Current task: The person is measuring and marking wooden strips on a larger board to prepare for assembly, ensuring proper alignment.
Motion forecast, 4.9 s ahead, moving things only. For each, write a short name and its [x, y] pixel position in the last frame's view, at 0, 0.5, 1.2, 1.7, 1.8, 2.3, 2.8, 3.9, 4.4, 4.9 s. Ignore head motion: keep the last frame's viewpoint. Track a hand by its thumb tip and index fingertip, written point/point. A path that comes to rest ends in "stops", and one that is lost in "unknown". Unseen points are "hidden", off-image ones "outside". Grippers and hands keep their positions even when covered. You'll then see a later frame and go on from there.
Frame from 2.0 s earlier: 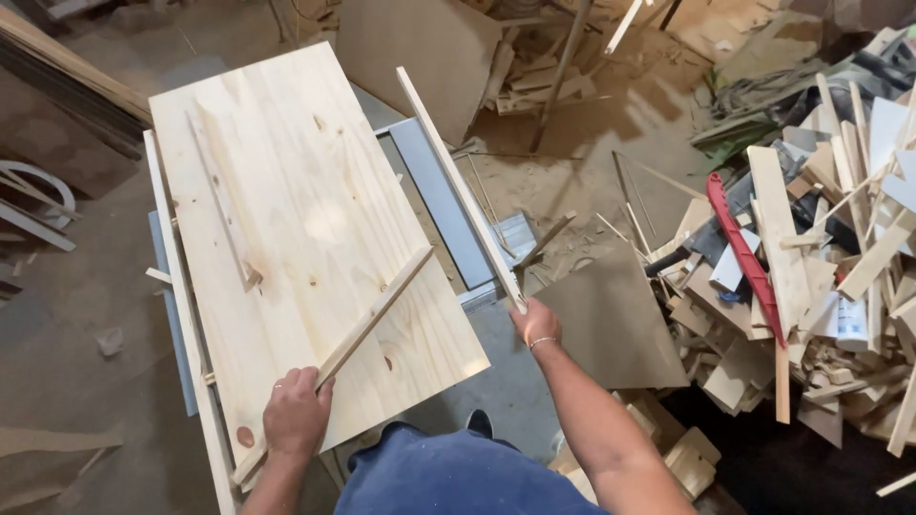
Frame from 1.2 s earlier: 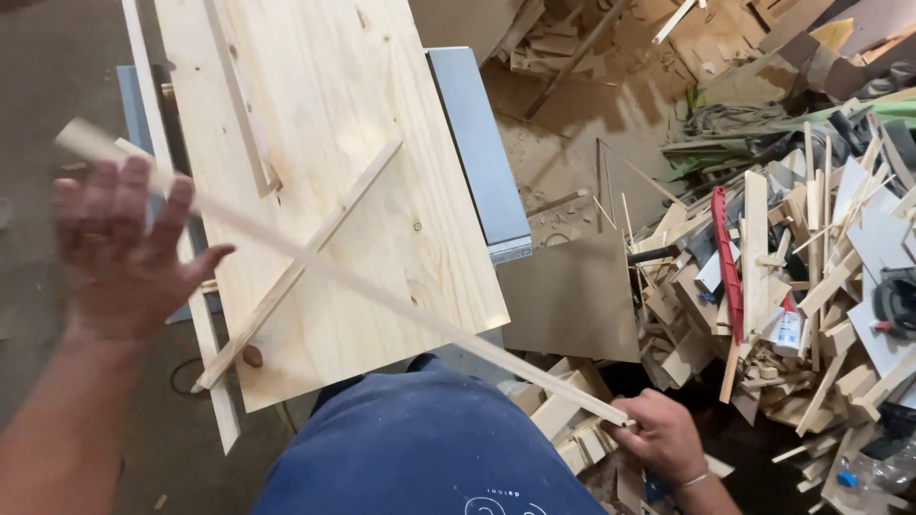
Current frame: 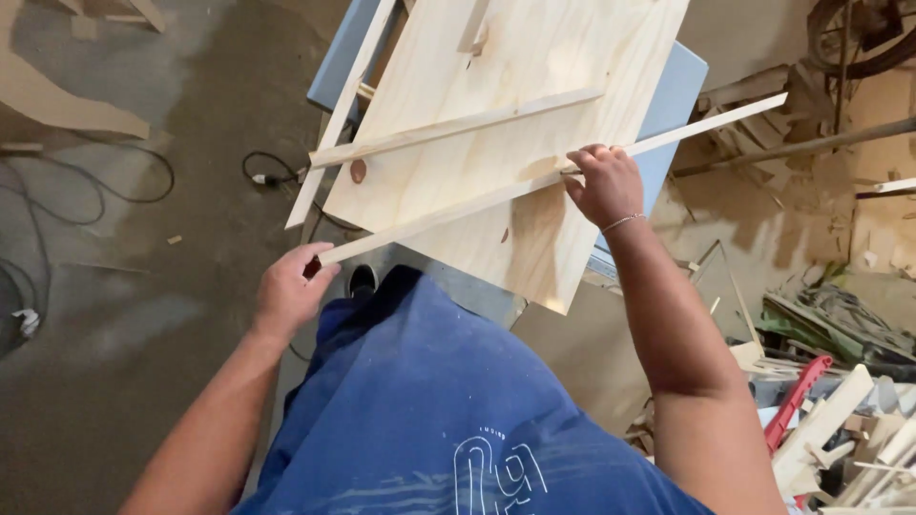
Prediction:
long thin pine strip: [555, 177] [540, 167] [534, 167] [537, 167] [538, 166] [540, 177] [537, 177] [521, 189] [536, 185] [541, 177]
red pencil: [571, 172] [390, 227] [360, 226] [362, 230] [361, 221] [355, 225] [356, 229] [342, 232] [344, 222] [347, 211]
left hand: [338, 267]/[331, 245] [340, 254]/[344, 244] [336, 245]/[341, 248] [336, 248]/[340, 248] [335, 246]/[339, 245] [332, 253]/[331, 232] [332, 255]/[331, 232] [329, 260]/[329, 243] [344, 259]/[336, 237] [335, 255]/[329, 235]
right hand: [565, 180]/[570, 159] [379, 219]/[375, 231] [357, 226]/[350, 229] [357, 229]/[353, 232] [358, 224]/[350, 223] [347, 223]/[345, 231] [348, 224]/[347, 233] [325, 219]/[356, 228] [336, 212]/[353, 224] [330, 212]/[346, 223]

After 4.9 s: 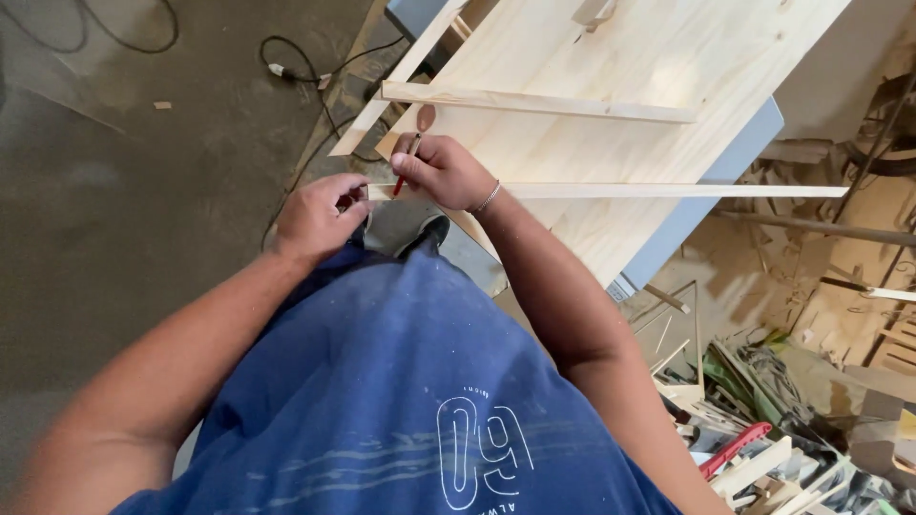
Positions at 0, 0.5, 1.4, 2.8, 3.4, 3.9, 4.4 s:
long thin pine strip: [608, 190] [608, 189] [610, 190] [655, 202] [655, 202] [655, 202] [632, 198]
short mitered pine strip: [540, 103] [540, 103] [540, 103] [593, 132] [724, 186] [644, 107] [564, 186]
red pencil: [406, 164] [406, 162] [408, 163] [530, 290] [670, 205] [697, 234] [583, 187]
left hand: [370, 203]/[369, 178] [373, 203]/[371, 177] [372, 202]/[369, 178] [457, 153]/[451, 124] [535, 173]/[547, 157] [390, 221]/[381, 174] [406, 179]/[394, 159]
right hand: [389, 160]/[401, 176] [392, 156]/[397, 172] [391, 154]/[396, 169] [523, 284]/[519, 299] [675, 213]/[683, 183] [659, 209]/[679, 210] [580, 194]/[582, 181]

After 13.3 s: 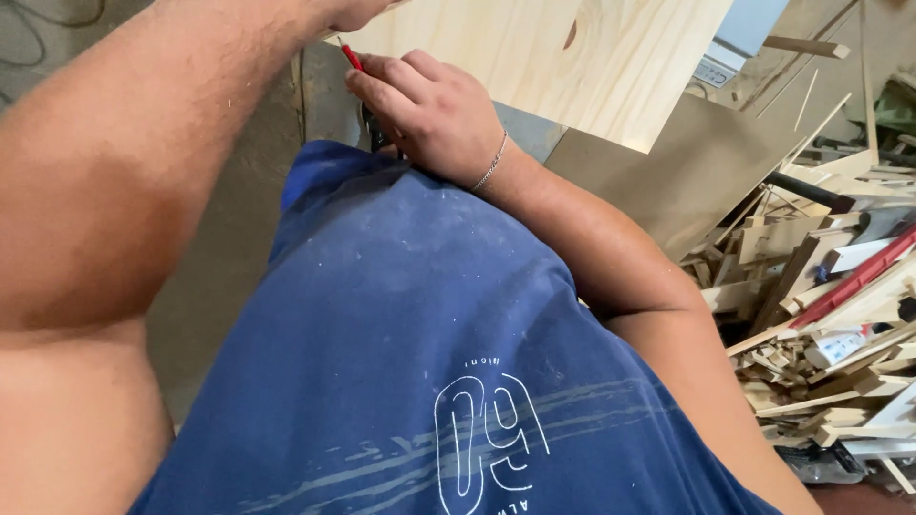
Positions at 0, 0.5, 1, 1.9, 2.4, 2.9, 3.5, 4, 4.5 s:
red pencil: [353, 60] [339, 47] [450, 116] outside hidden hidden hidden hidden hidden
right hand: [371, 101]/[351, 77] [371, 82]/[330, 54] [416, 106]/[440, 93] outside outside outside outside outside unknown

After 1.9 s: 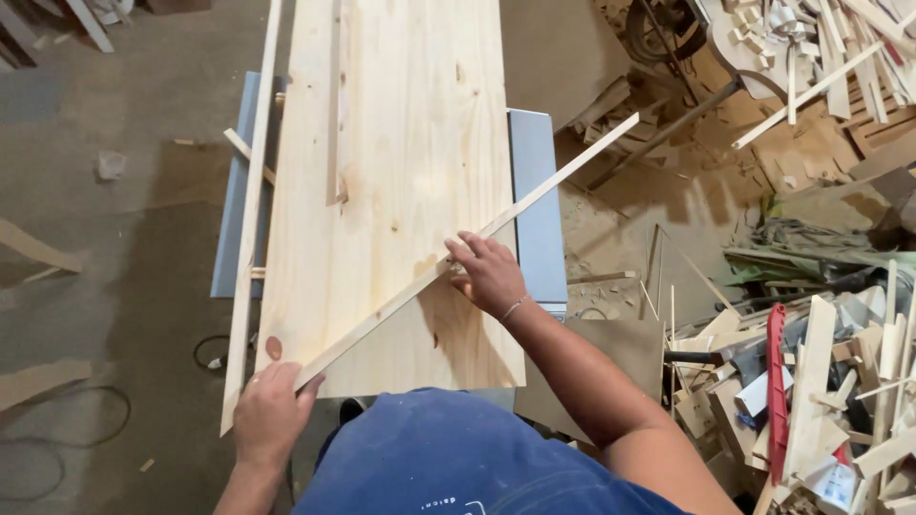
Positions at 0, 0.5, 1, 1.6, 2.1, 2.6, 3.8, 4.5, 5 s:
long thin pine strip: [465, 250] [463, 184] [444, 161] [444, 161] [458, 150] [608, 109] [543, 221] [546, 238] [546, 238]
short mitered pine strip: [394, 305] [445, 259] [500, 259] [463, 308] [439, 323] [406, 297] [400, 284] stops
long mitered pine strip: [255, 186] [255, 186] [255, 186] [255, 186] [255, 186] [255, 186] [249, 189] [386, 113] [331, 309]
left hand: [324, 381]/[297, 392] [344, 356]/[332, 360] [384, 277]/[363, 251] [315, 349]/[298, 341] [340, 406]/[339, 402] [340, 397]/[329, 401] [239, 395]/[222, 405] [281, 381]/[257, 372] [267, 385]/[247, 383]
right hand: [454, 281]/[448, 243] [477, 230]/[488, 224] [544, 257]/[548, 248] [497, 280]/[487, 255] [462, 142]/[463, 145] outside/[564, 0] [529, 183]/[547, 193] [413, 134]/[406, 110] [346, 295]/[345, 312]

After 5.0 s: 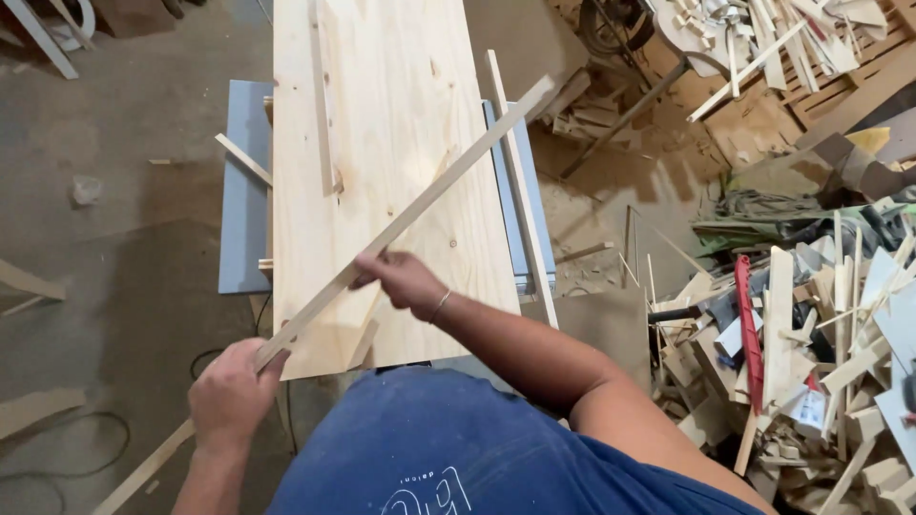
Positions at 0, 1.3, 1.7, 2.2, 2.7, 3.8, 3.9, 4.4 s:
short mitered pine strip: [401, 246] [423, 246] [544, 213] [540, 204] [398, 304] [411, 295] [414, 292] [425, 287]
long mitered pine strip: [336, 286] [246, 386] [279, 361] [278, 325] [295, 313] [340, 323] [339, 320] [354, 313]
left hand: [286, 353]/[266, 356] [287, 366]/[260, 366] [320, 349]/[296, 345] [337, 323]/[323, 309] [425, 310]/[415, 283] [426, 303]/[414, 293] [425, 302]/[415, 291] [462, 294]/[445, 281]
right hand: [356, 256]/[354, 278] [411, 269]/[423, 281] [542, 229]/[541, 216] [528, 231]/[523, 222] [438, 310]/[445, 299] [548, 272]/[543, 258] [547, 270]/[543, 253] [544, 266]/[536, 259]

